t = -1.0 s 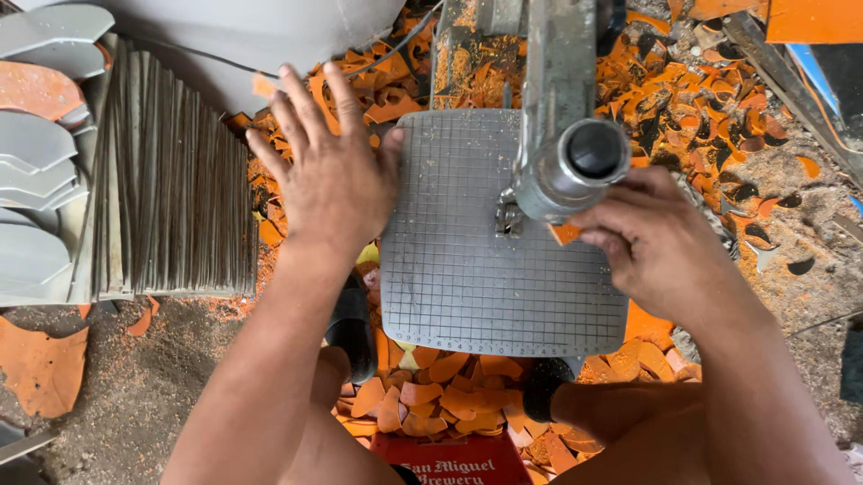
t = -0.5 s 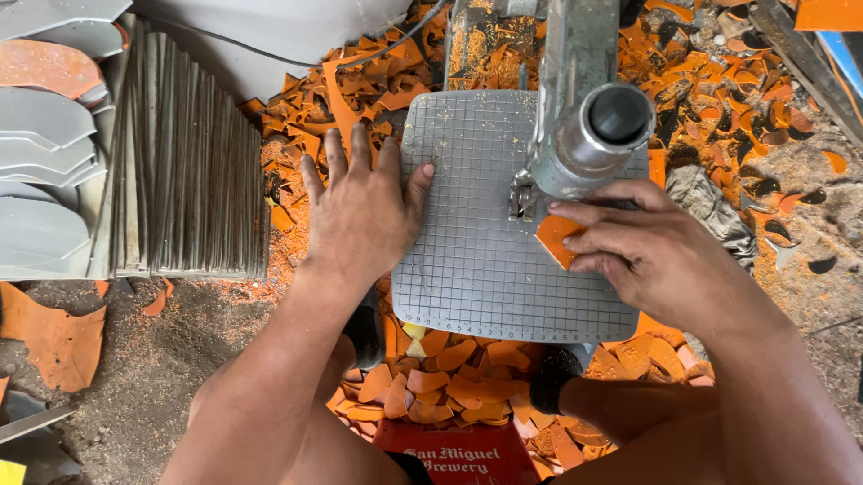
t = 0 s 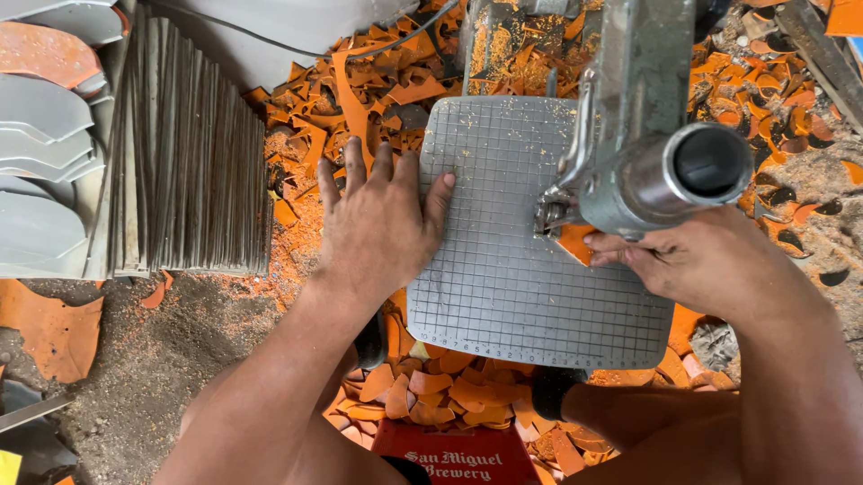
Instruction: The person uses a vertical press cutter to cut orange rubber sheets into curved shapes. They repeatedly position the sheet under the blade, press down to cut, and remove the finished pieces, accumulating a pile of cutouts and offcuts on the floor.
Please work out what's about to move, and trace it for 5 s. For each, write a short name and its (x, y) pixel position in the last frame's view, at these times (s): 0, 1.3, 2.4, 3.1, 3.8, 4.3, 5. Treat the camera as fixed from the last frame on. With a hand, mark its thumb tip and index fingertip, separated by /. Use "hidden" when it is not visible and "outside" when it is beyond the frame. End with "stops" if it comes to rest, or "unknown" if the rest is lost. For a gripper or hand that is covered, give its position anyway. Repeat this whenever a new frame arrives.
small orange rubber piece: (577, 242) (587, 241) (681, 302) hidden hidden hidden hidden
large orange rubber sheet: hidden hidden (610, 254) (633, 232) (661, 235) outside (511, 361)
left hand: (445, 177)/(406, 162) (448, 176)/(407, 173) (313, 185)/(305, 180) (329, 197)/(327, 196) (383, 190)/(373, 192) (554, 464)/(561, 449) (350, 436)/(360, 378)
right hand: (617, 254)/(602, 246) (618, 264)/(606, 260) (649, 298)/(721, 286) (694, 300)/(689, 306) (691, 298)/(686, 295) outside (715, 433)/(822, 386)

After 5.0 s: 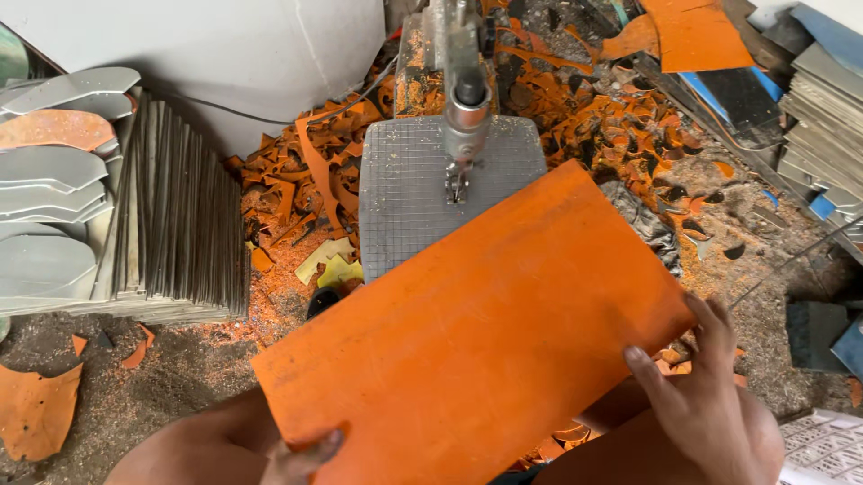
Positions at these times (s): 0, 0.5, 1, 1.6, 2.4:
large orange rubber sheet: (472, 337) (420, 350) (427, 354) (425, 350) (433, 347)
left hand: (342, 427)/(346, 380) (256, 440)/(252, 419) (280, 476)/(257, 446) (268, 454)/(260, 427) (289, 452)/(273, 425)
right hand: (628, 350)/(684, 293) (548, 320)/(561, 240) (540, 295)/(552, 226) (540, 284)/(560, 220) (541, 263)/(554, 201)

